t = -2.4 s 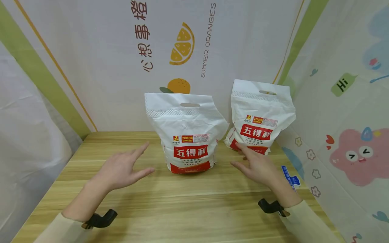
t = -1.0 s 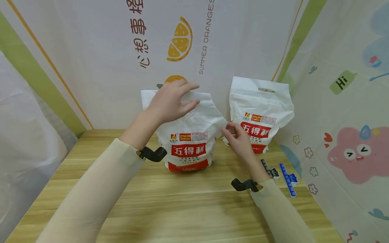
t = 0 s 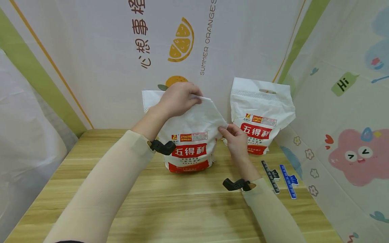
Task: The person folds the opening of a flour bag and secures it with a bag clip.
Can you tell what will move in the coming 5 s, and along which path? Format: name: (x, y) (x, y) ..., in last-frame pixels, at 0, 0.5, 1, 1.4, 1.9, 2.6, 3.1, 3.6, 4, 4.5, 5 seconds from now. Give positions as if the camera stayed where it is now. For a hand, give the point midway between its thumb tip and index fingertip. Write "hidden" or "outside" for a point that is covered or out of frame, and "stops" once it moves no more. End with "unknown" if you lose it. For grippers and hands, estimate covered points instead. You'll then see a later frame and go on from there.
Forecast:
left hand: (199, 100) (200, 101) (205, 113) (199, 115) stops
right hand: (217, 126) (219, 128) (222, 129) (219, 131) (212, 132) (211, 131) (211, 127) (210, 125) (205, 121) (203, 117) (205, 120)

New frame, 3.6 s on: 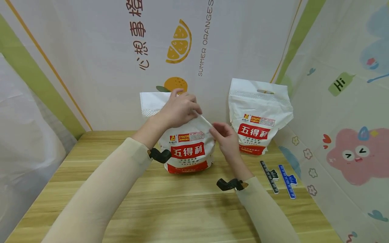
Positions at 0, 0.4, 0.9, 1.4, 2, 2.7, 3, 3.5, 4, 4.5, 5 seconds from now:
left hand: (196, 115) (196, 115) (195, 114) (195, 114) (195, 113) (190, 110) (187, 110) (184, 102) (182, 102) (187, 110) (191, 112)
right hand: (208, 126) (203, 122) (201, 118) (203, 121) (209, 127) (212, 132) stops

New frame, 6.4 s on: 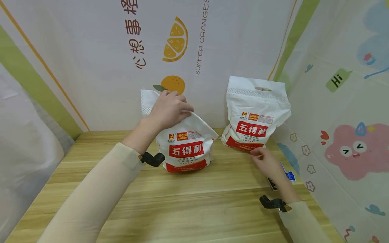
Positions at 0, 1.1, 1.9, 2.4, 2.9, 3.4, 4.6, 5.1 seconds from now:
black bag clip: (272, 181) (266, 174) (258, 173) (249, 162) (249, 148) (247, 136) (242, 120) (237, 120)
right hand: (249, 155) (269, 171) (259, 170) (252, 161) (250, 147) (250, 134) (245, 120) (240, 118)

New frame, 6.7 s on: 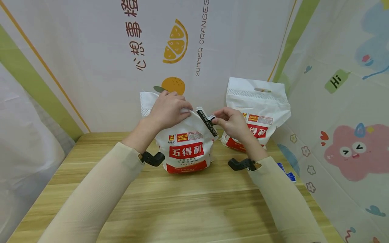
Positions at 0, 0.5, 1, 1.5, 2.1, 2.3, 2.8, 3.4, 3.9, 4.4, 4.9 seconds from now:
left hand: (188, 112) (188, 111) (188, 110) (189, 109) (189, 110) (190, 110) (189, 108) (184, 101) (179, 99) (173, 93) (148, 104)
right hand: (210, 118) (206, 121) (204, 120) (203, 121) (211, 131) (212, 136) stops

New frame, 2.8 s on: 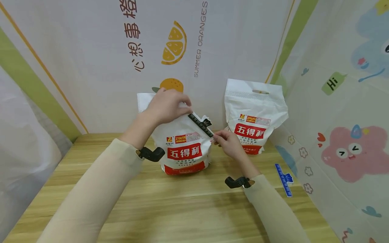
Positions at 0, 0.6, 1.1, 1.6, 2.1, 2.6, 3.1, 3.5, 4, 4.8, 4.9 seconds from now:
left hand: (188, 109) (183, 102) (178, 100) (172, 94) (146, 104) (147, 110) (148, 127) (149, 134) (148, 134) (160, 142) (166, 144)
right hand: (210, 137) (210, 138) (210, 138) (210, 138) (210, 138) (211, 138) (210, 137) (210, 138) (210, 140) (204, 142) (201, 143)

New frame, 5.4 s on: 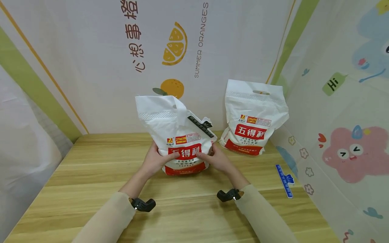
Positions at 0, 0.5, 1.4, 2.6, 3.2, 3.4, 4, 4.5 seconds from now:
white flour bag with red label: (182, 138) (182, 138) (168, 135) (144, 134) (135, 131) (132, 129) (127, 125) (126, 124)
left hand: (171, 145) (171, 145) (160, 144) (136, 143) (127, 141) (124, 139) (119, 136) (117, 135)
right hand: (196, 147) (196, 147) (185, 147) (163, 145) (154, 141) (152, 138) (149, 134) (147, 134)

